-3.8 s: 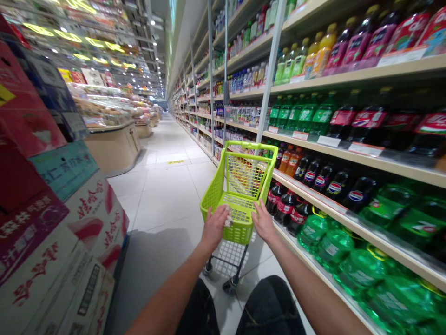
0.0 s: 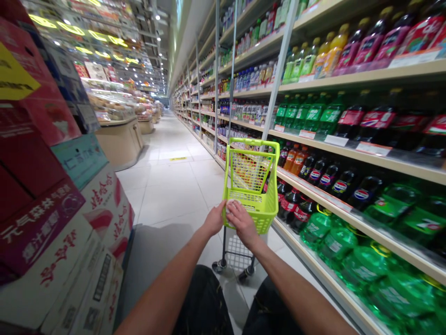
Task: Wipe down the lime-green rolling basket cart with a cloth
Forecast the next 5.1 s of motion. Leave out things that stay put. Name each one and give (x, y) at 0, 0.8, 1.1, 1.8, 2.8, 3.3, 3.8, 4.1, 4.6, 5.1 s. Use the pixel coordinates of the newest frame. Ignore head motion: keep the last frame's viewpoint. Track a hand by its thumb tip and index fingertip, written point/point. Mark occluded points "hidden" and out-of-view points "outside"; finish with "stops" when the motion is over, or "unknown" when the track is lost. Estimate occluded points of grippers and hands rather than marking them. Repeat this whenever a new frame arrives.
small whitish cloth: (231, 207) (255, 217) (261, 231) (269, 215) (245, 229) (246, 223) (270, 209) (270, 235) (278, 220) (248, 207)
left hand: (221, 215)/(227, 201) (229, 218)/(238, 206) (229, 218)/(238, 206) (235, 220)/(243, 208) (226, 218)/(234, 205) (222, 219)/(232, 205) (225, 218)/(234, 205) stops
right hand: (230, 218)/(224, 217) (252, 233)/(246, 230) (257, 236)/(251, 236) (273, 227)/(264, 220) (242, 235)/(237, 235) (245, 233)/(239, 231) (273, 226)/(263, 221) (277, 241)/(265, 232) (285, 232)/(274, 220) (249, 218)/(242, 214)

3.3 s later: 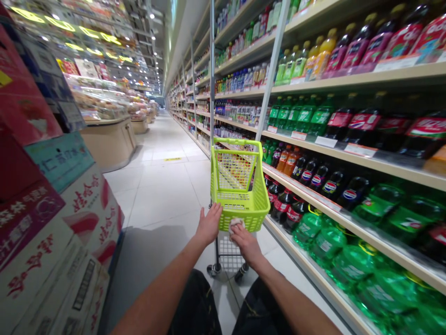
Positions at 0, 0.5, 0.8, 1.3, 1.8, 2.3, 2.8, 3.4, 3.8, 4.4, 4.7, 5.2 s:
small whitish cloth: (236, 225) (261, 211) (260, 237) (269, 221) (238, 208) (244, 211) (245, 215) (240, 213) (237, 209) (255, 212) (258, 214) (272, 213)
left hand: (212, 221)/(223, 207) (215, 220)/(225, 207) (216, 221)/(227, 208) (216, 223)/(226, 208) (213, 223)/(225, 210) (244, 214)/(243, 211) (239, 225)/(239, 215) (244, 229)/(246, 213) (227, 217)/(234, 205) (230, 224)/(238, 212) (230, 223)/(237, 212) (240, 226)/(242, 223)
right hand: (235, 235)/(229, 233) (263, 228)/(253, 222) (267, 242)/(256, 233) (275, 233)/(265, 222) (240, 219)/(232, 216) (253, 226)/(244, 225) (250, 213)/(247, 207) (237, 222)/(241, 206) (241, 218)/(231, 206) (262, 219)/(253, 208) (265, 222)/(256, 210) (273, 218)/(268, 210)

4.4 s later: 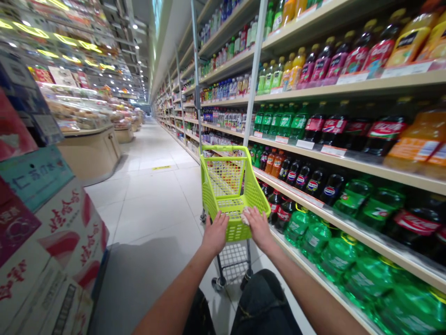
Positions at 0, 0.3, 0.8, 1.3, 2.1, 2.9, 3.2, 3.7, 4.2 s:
lime-green basket cart: (233, 194) (232, 196) (233, 198) (228, 205) (213, 203) (207, 198) stops
small whitish cloth: (246, 217) (249, 218) (262, 216) (274, 225) (256, 212) (208, 198) (185, 193) (214, 199) (245, 203)
left hand: (222, 231)/(230, 218) (222, 230)/(228, 218) (232, 232)/(234, 229) (228, 226)/(235, 211) (186, 210)/(193, 196) (162, 203)/(166, 187) (157, 201)/(157, 181) (176, 203)/(177, 184) (201, 213)/(203, 196)
right hand: (253, 223)/(244, 213) (256, 226)/(247, 214) (263, 221)/(258, 213) (277, 230)/(269, 221) (257, 217)/(250, 209) (212, 205)/(204, 195) (188, 198)/(181, 188) (216, 205)/(210, 194) (247, 209)/(241, 201)

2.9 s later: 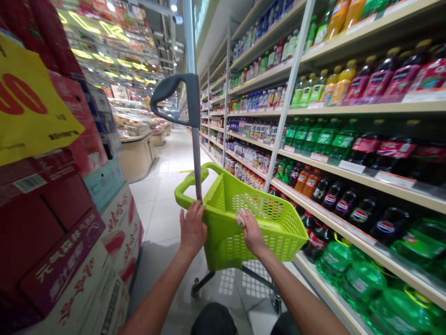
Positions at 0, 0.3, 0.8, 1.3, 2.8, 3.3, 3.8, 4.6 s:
lime-green basket cart: (242, 220) (242, 220) (240, 219) (238, 216) (242, 212) (246, 215) (248, 215) (252, 216)
small whitish cloth: (241, 218) (220, 212) (247, 219) (279, 227) (288, 228) (273, 226) (264, 220) (249, 212)
left hand: (201, 221)/(204, 205) (195, 218)/(196, 198) (213, 222)/(215, 202) (235, 234)/(236, 215) (243, 234)/(241, 214) unknown
right hand: (244, 226)/(237, 214) (223, 216)/(216, 205) (249, 227)/(243, 214) (281, 235)/(274, 224) (294, 240)/(287, 225) (278, 237)/(270, 223) unknown

